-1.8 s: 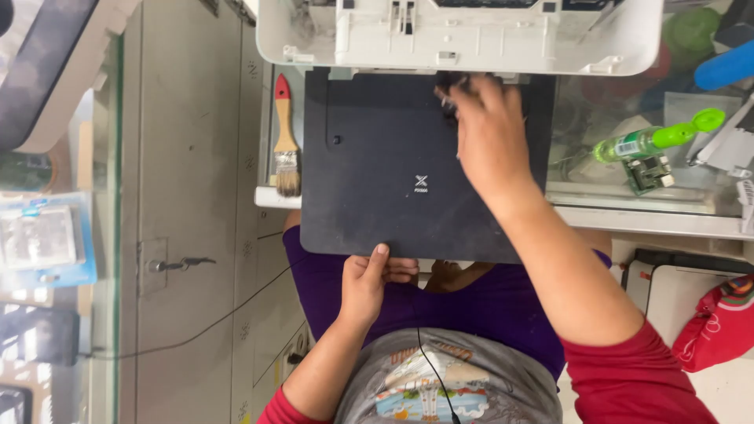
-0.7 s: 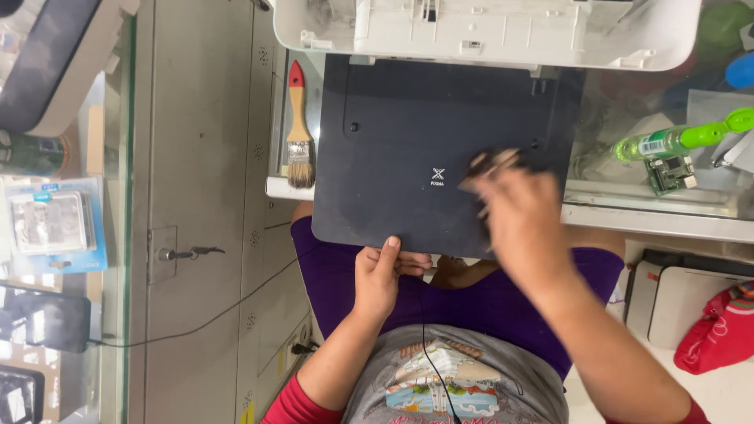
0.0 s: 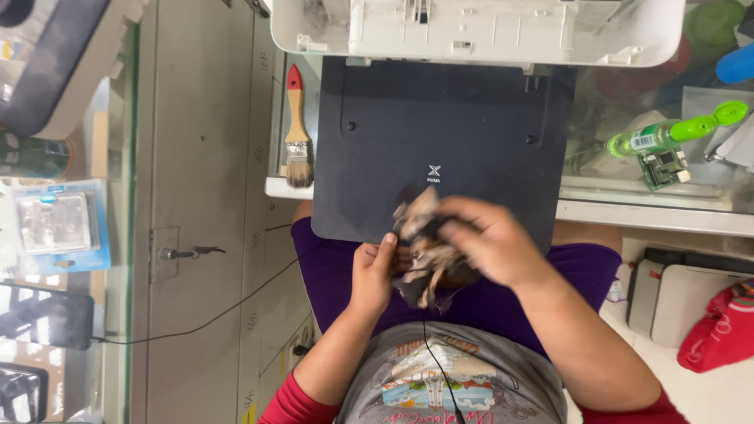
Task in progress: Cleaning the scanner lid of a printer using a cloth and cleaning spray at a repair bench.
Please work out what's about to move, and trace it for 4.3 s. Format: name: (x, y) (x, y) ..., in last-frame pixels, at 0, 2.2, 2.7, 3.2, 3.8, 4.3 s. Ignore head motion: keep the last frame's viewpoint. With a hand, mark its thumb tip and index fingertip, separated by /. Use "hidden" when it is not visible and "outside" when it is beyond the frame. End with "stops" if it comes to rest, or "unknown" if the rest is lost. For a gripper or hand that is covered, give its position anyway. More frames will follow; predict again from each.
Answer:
black and beige patterned cloth: (429, 250) (532, 120) (540, 117) (542, 114) (544, 119) (548, 196)
green and orange aerosol can: (34, 157) hidden (481, 283) (506, 252) (447, 191) (422, 205)
right hand: (442, 230)/(432, 209) (542, 141)/(540, 118) (552, 135)/(553, 112) (554, 135)/(556, 110) (554, 135)/(559, 110) (547, 209)/(531, 197)

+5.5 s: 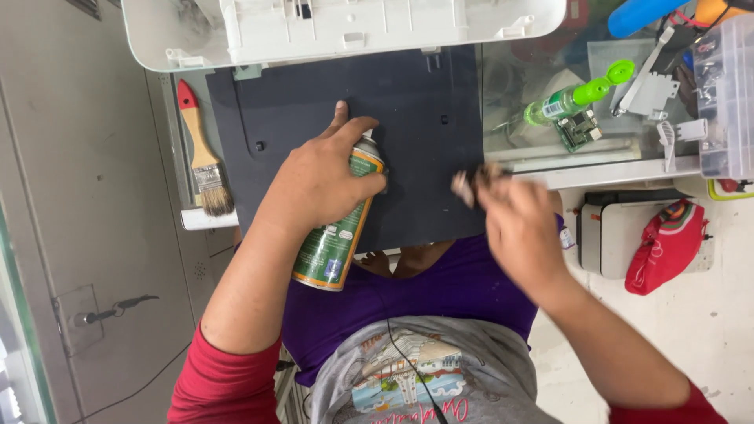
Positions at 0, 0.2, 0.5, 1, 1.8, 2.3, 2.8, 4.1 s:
black and beige patterned cloth: (481, 184) (430, 184) (471, 127) (450, 48) (453, 95) (452, 101) (456, 163) (398, 183)
left hand: (386, 177)/(369, 124) (385, 176)/(369, 122) (385, 176)/(368, 122) (378, 174)/(375, 121) (383, 175)/(369, 120) (381, 176)/(372, 121) (379, 180)/(366, 120) (373, 167)/(359, 116)
right hand: (483, 200)/(471, 188) (435, 210)/(424, 206) (462, 167)/(454, 158) (479, 71)/(458, 40) (474, 123)/(459, 93) (472, 125)/(450, 102) (463, 186)/(450, 172) (421, 204)/(400, 189)

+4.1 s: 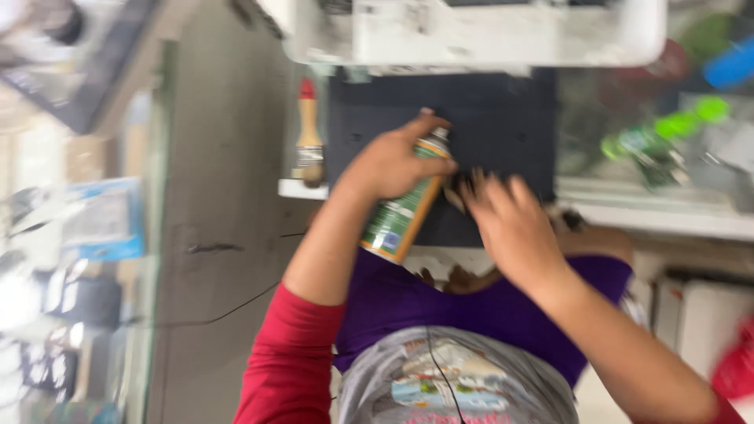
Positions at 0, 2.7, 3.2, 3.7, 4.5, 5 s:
black and beige patterned cloth: (469, 188) (491, 188) (512, 158) (519, 156) (526, 148) (526, 146)
green and orange aerosol can: (408, 197) hidden (60, 156) stops
small blue spray bottle: (732, 65) hidden (410, 340) (393, 290) (442, 211) (423, 216)
right hand: (486, 212)/(470, 193) (504, 213)/(491, 186) (529, 177)/(518, 153) (540, 171)/(526, 151) (541, 162)/(535, 143) (541, 162)/(537, 140)

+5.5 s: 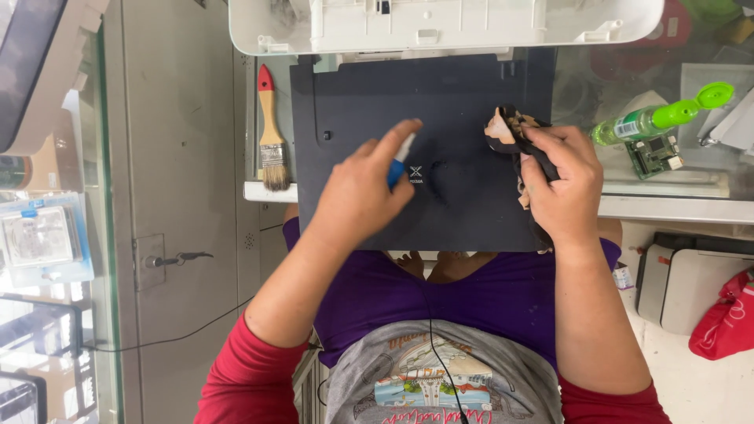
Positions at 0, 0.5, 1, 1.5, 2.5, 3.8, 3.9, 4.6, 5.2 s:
dark grey scanner lid: (422, 153) (422, 153) (422, 153) (418, 150) (428, 156) (432, 157) (431, 156) (432, 158) (439, 157)
black and beige patterned cloth: (514, 132) (514, 129) (519, 121) (451, 96) (417, 164) (485, 103) (472, 107) (450, 127) (482, 110)
small blue spray bottle: (396, 168) (361, 155) (337, 175) (289, 239) (297, 242) (301, 244) (300, 244) (300, 246) (305, 248)
left hand: (403, 181)/(416, 122) (366, 166)/(377, 120) (349, 183)/(343, 117) (309, 236)/(274, 211) (317, 241)/(290, 214) (326, 244)/(299, 217) stops
right hand: (529, 148)/(525, 127) (532, 150)/(526, 128) (534, 147)/(533, 120) (457, 116)/(449, 94) (403, 174)/(396, 172) (484, 130)/(477, 99) (448, 121)/(444, 107) (408, 136)/(400, 124) (485, 140)/(474, 110)

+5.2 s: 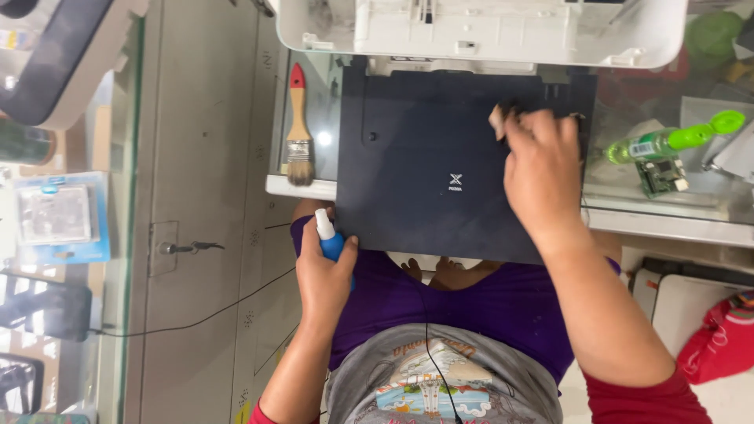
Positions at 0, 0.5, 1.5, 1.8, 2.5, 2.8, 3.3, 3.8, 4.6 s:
dark grey scanner lid: (462, 165) (454, 175) (451, 170) (437, 172) (459, 162) (459, 161) (461, 161) (449, 161) (435, 156)
black and beige patterned cloth: (512, 121) (458, 186) (559, 198) (609, 318) (523, 297) (521, 298) (524, 298) (515, 293) (514, 309)
small blue spray bottle: (331, 243) (333, 265) (326, 259) (314, 252) (526, 175) (540, 150) (549, 153) (445, 227) (466, 271)
left hand: (355, 241)/(328, 212) (353, 260)/(331, 233) (343, 250)/(328, 231) (331, 240)/(315, 223) (523, 185)/(559, 127) (527, 164)/(560, 122) (535, 165)/(585, 114) (430, 226)/(448, 190) (471, 273)/(494, 254)
right hand: (513, 150)/(506, 120) (428, 217)/(420, 220) (563, 211)/(542, 203) (656, 282)/(594, 284) (530, 268)/(514, 267) (529, 269)/(515, 267) (531, 269)/(517, 268) (528, 265)/(513, 265) (520, 282)/(502, 273)

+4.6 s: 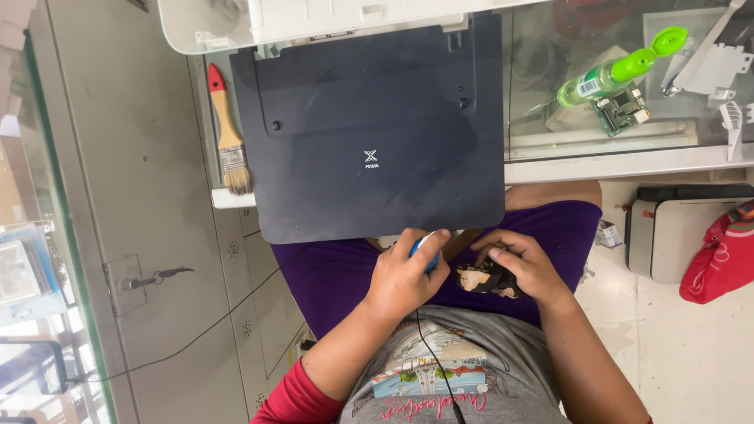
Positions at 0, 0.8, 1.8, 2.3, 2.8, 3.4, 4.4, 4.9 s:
black and beige patterned cloth: (488, 278) (491, 274) (521, 188) (428, 158) (432, 188) (484, 202) (467, 91) (453, 121)
small blue spray bottle: (425, 252) (444, 261) (379, 284) (387, 259) (398, 263) (399, 268) stops
left hand: (433, 253)/(449, 230) (453, 262)/(471, 230) (401, 284)/(395, 281) (390, 235)/(396, 245) (398, 235)/(405, 246) (399, 239)/(406, 249) (394, 239)/(405, 256) (395, 240)/(401, 252)
right hand: (490, 250)/(473, 243) (496, 247)/(478, 239) (532, 199)/(532, 173) (442, 160)/(417, 155) (437, 202)/(425, 197) (494, 212)/(483, 213) (491, 108)/(463, 87) (462, 130)/(453, 119)

